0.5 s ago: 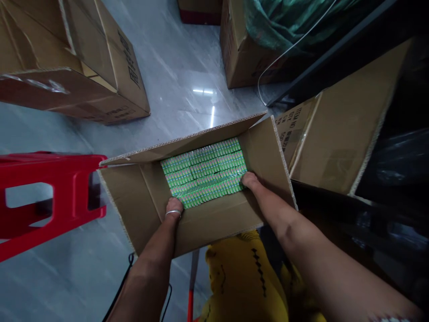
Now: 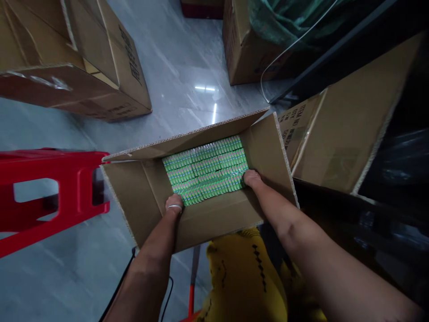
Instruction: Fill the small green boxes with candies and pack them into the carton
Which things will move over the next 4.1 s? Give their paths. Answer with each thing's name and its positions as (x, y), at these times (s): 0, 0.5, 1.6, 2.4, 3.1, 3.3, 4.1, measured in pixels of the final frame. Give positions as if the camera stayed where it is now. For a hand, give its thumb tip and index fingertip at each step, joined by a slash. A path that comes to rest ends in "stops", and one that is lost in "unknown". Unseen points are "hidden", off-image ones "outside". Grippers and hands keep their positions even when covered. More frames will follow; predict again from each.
left hand: (183, 196)/(179, 195) (178, 210)/(173, 206) unknown

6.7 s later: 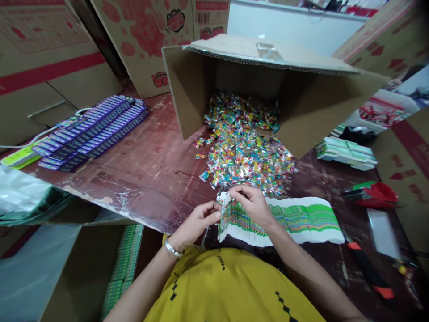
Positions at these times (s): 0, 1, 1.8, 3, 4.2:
small green candy box: (224, 215) (222, 202) (222, 215) (215, 205) (223, 201)
left hand: (222, 213)/(222, 214) (220, 206)/(221, 202) (219, 211)/(211, 200) (203, 203)/(197, 197) (224, 208)/(216, 189)
right hand: (232, 193)/(229, 195) (226, 206)/(228, 208) (224, 202)/(228, 200) (252, 175)/(245, 167) (228, 195)/(224, 188)

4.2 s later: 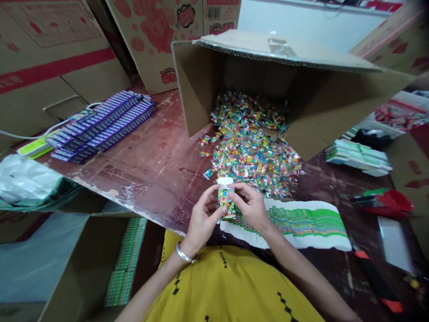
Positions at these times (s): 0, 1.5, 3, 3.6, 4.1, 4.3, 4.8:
small green candy box: (227, 200) (189, 179) (163, 168) stops
left hand: (227, 207)/(220, 187) (193, 182)/(192, 171) (221, 220)/(228, 200) (224, 204)/(225, 199) (223, 210)/(220, 194) (226, 212)/(223, 199) (221, 212)/(216, 197)
right hand: (232, 194)/(228, 187) (233, 196)/(235, 179) (239, 201)/(232, 188) (229, 206)/(231, 198) (227, 202)/(225, 193) (230, 199)/(228, 201) (224, 201)/(227, 199)

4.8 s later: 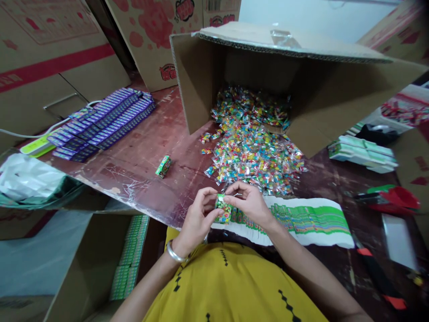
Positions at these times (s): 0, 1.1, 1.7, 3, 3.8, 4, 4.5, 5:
small green candy box: (223, 209) (218, 203) (221, 199) (221, 186) (221, 198) (222, 200) (215, 194) (153, 161)
left hand: (223, 210)/(217, 194) (213, 205)/(211, 192) (220, 206)/(222, 196) (224, 196)/(214, 173) (223, 201)/(215, 189) (224, 202)/(217, 185) (216, 194)/(211, 184) (155, 160)/(153, 158)
right hand: (225, 198)/(228, 196) (239, 176)/(237, 169) (237, 181)/(230, 173) (228, 187)/(226, 172) (220, 186)/(224, 186) (220, 184)/(226, 188) (215, 209)/(212, 178) (238, 194)/(237, 178)

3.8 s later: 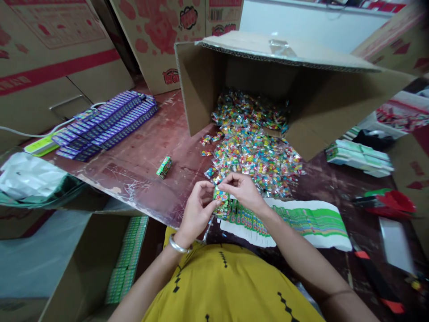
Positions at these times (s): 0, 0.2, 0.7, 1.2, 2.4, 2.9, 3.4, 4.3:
small green candy box: (221, 197) (222, 198) (214, 193) (155, 161) (159, 164) stops
left hand: (222, 200)/(214, 189) (223, 201)/(217, 185) (216, 194)/(211, 184) (157, 161)/(154, 158) (222, 217)/(227, 201) (225, 215)/(230, 209) (224, 205)/(218, 186) (224, 210)/(217, 194)
right hand: (219, 186)/(223, 186) (219, 184)/(225, 188) (215, 209)/(212, 178) (237, 195)/(236, 179) (237, 193)/(232, 180) (233, 210)/(233, 205) (228, 198)/(228, 185) (223, 193)/(227, 196)

